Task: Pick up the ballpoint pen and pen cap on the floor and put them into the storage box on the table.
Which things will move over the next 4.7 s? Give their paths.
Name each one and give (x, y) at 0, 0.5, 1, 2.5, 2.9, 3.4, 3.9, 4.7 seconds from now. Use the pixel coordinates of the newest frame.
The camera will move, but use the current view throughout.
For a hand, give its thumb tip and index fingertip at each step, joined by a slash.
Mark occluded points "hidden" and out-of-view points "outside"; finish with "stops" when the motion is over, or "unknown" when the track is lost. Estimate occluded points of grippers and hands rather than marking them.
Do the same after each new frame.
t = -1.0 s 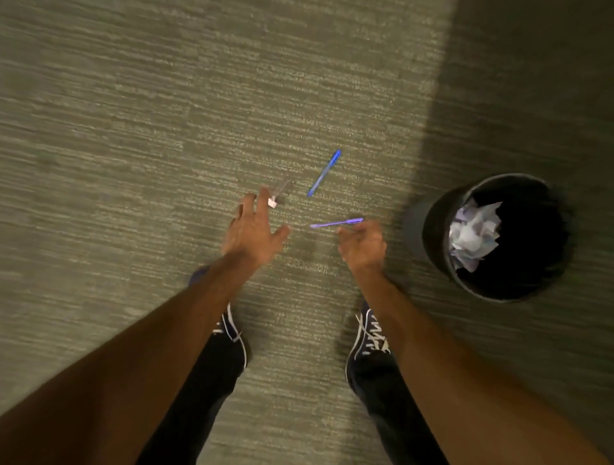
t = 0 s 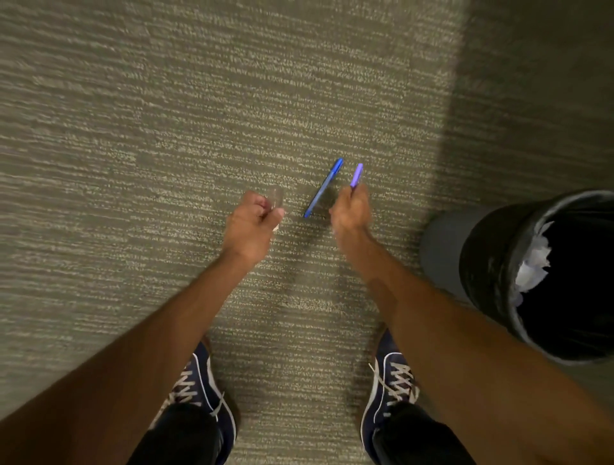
blue ballpoint pen: (323, 188) (327, 177) (358, 199) hidden hidden hidden hidden hidden
purple ballpoint pen: (353, 186) (331, 177) (375, 198) hidden hidden hidden hidden hidden
left hand: (281, 207)/(270, 206) (275, 202)/(273, 195) (293, 206)/(288, 194) unknown
right hand: (346, 188)/(346, 191) (317, 186)/(331, 185) (354, 198)/(340, 201) unknown

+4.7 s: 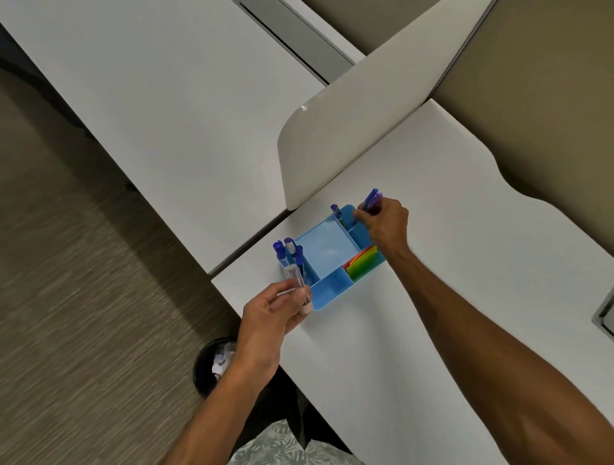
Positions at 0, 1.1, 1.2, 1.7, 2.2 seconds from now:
small clear tube with white cap: (298, 289) (309, 271) (311, 267) (354, 250) hidden
left hand: (306, 292)/(304, 284) (317, 270)/(312, 267) (317, 267)/(313, 264) (321, 269)/(327, 266) (311, 284)/(294, 253)
right hand: (353, 210)/(361, 210) (364, 217)/(372, 208) (356, 240)/(357, 230) (366, 258)/(373, 252) (358, 235)/(364, 234)

